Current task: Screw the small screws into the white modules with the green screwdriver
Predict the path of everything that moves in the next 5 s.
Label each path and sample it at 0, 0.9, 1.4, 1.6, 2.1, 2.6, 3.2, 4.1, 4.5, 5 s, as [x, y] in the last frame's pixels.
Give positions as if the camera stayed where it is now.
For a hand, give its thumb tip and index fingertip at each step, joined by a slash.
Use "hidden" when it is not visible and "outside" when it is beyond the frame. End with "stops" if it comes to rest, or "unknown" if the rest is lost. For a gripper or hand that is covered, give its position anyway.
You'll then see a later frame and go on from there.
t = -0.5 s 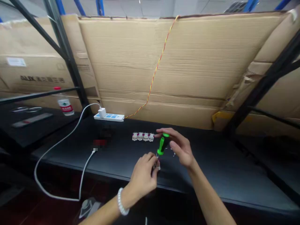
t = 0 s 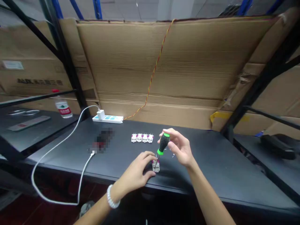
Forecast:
right hand: [168, 143]/[163, 132] [167, 144]/[166, 133] [164, 148]/[162, 135] [162, 146]/[160, 133] [168, 144]/[161, 129] [169, 141]/[163, 131] [168, 145]/[164, 136] [169, 147]/[161, 133] [163, 148]/[159, 136] [159, 143]/[161, 130]

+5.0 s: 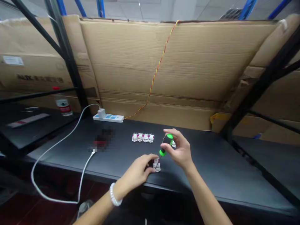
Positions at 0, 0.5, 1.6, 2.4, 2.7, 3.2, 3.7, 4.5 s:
green and black screwdriver: [164, 149] [162, 151] [163, 150] [163, 147] [195, 137] [203, 140] [202, 140] [200, 143]
white and magenta module: [157, 166] [156, 166] [157, 166] [156, 165] [156, 159] stops
left hand: [154, 169]/[159, 159] [153, 169]/[159, 159] [153, 169]/[159, 160] [153, 169]/[158, 159] [152, 163]/[160, 154] [164, 148]/[166, 149] [161, 146]/[164, 150] [162, 151]/[166, 151]
right hand: [160, 143]/[162, 130] [164, 148]/[159, 138] [164, 147]/[162, 135] [160, 144]/[162, 132] [207, 132]/[208, 124] [213, 132]/[212, 127] [210, 133]/[210, 127] [207, 134]/[207, 128]

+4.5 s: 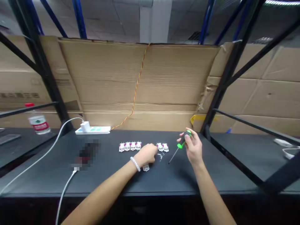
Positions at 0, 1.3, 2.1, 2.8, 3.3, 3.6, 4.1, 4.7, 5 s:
green and black screwdriver: [181, 144] [181, 144] [181, 145] [180, 145] [180, 145] [180, 145] [180, 145] [176, 146] [163, 146]
left hand: [151, 157]/[155, 157] [150, 154]/[154, 157] [151, 158]/[156, 157] [147, 165]/[150, 170] [148, 167]/[150, 170] [148, 167]/[150, 170] [148, 171]/[151, 172] [147, 175]/[150, 170] [147, 175]/[151, 160]
right hand: [185, 135]/[186, 130] [185, 136]/[186, 130] [184, 136]/[185, 131] [183, 137]/[184, 131] [183, 137]/[184, 131] [183, 137]/[184, 131] [183, 136]/[184, 131] [181, 138]/[181, 131] [167, 139]/[167, 131]

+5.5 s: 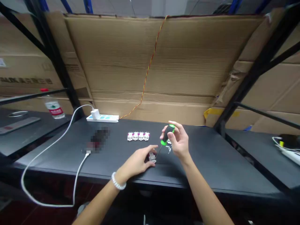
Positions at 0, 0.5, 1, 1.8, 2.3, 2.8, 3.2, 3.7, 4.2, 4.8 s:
green and black screwdriver: [165, 139] [165, 140] [165, 140] [166, 143] [163, 142] stops
left hand: [155, 165]/[159, 147] [155, 165]/[159, 147] [155, 165]/[159, 148] [156, 166]/[156, 154] stops
right hand: [168, 133]/[169, 123] [167, 133]/[168, 124] [167, 134]/[169, 124] [163, 137]/[169, 130] [165, 139]/[167, 126] [159, 139]/[160, 127] [162, 139]/[162, 129] [160, 141]/[167, 127] [166, 139]/[169, 129] [168, 139]/[165, 128]

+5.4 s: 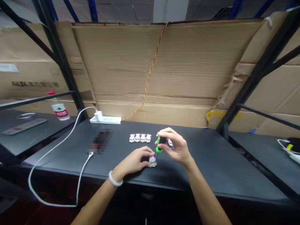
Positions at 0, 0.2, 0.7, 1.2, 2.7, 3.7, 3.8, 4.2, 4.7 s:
right hand: [158, 146]/[158, 135] [156, 144]/[158, 133] [159, 143]/[163, 129] [163, 142]/[163, 131] [167, 142]/[167, 130] [165, 143]/[167, 131] [170, 141]/[165, 129] stops

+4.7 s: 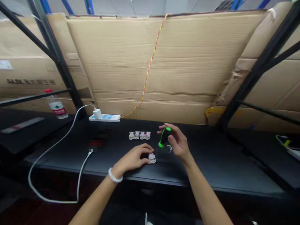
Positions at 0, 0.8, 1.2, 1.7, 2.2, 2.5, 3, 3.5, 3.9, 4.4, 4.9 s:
green and black screwdriver: [163, 141] [165, 142] [164, 142] [165, 142] [162, 143] [162, 142] [163, 141] [190, 140] [191, 141] [207, 139] [207, 140]
white and magenta module: [152, 158] [152, 158] [152, 158] [152, 158] [152, 158] [152, 158] [152, 158] [156, 142] [150, 136] [150, 134] hidden
white and magenta module: hidden hidden hidden hidden hidden hidden hidden [170, 138] [170, 138] [171, 138] [158, 146]
left hand: [151, 162]/[157, 154] [152, 162]/[157, 154] [151, 163]/[157, 154] [152, 163]/[157, 154] [151, 162]/[157, 154] [151, 161]/[157, 154] [150, 162]/[157, 154] [154, 145]/[160, 140] [146, 138]/[153, 133] [171, 139]/[173, 138] [155, 146]/[156, 150]
right hand: [168, 137]/[164, 126] [166, 138]/[166, 128] [165, 139]/[166, 128] [165, 137]/[169, 127] [164, 142]/[167, 131] [162, 141]/[164, 130] [163, 137]/[166, 128] [199, 136]/[207, 129] [199, 137]/[205, 130] [220, 135]/[227, 131] [219, 135]/[225, 130]

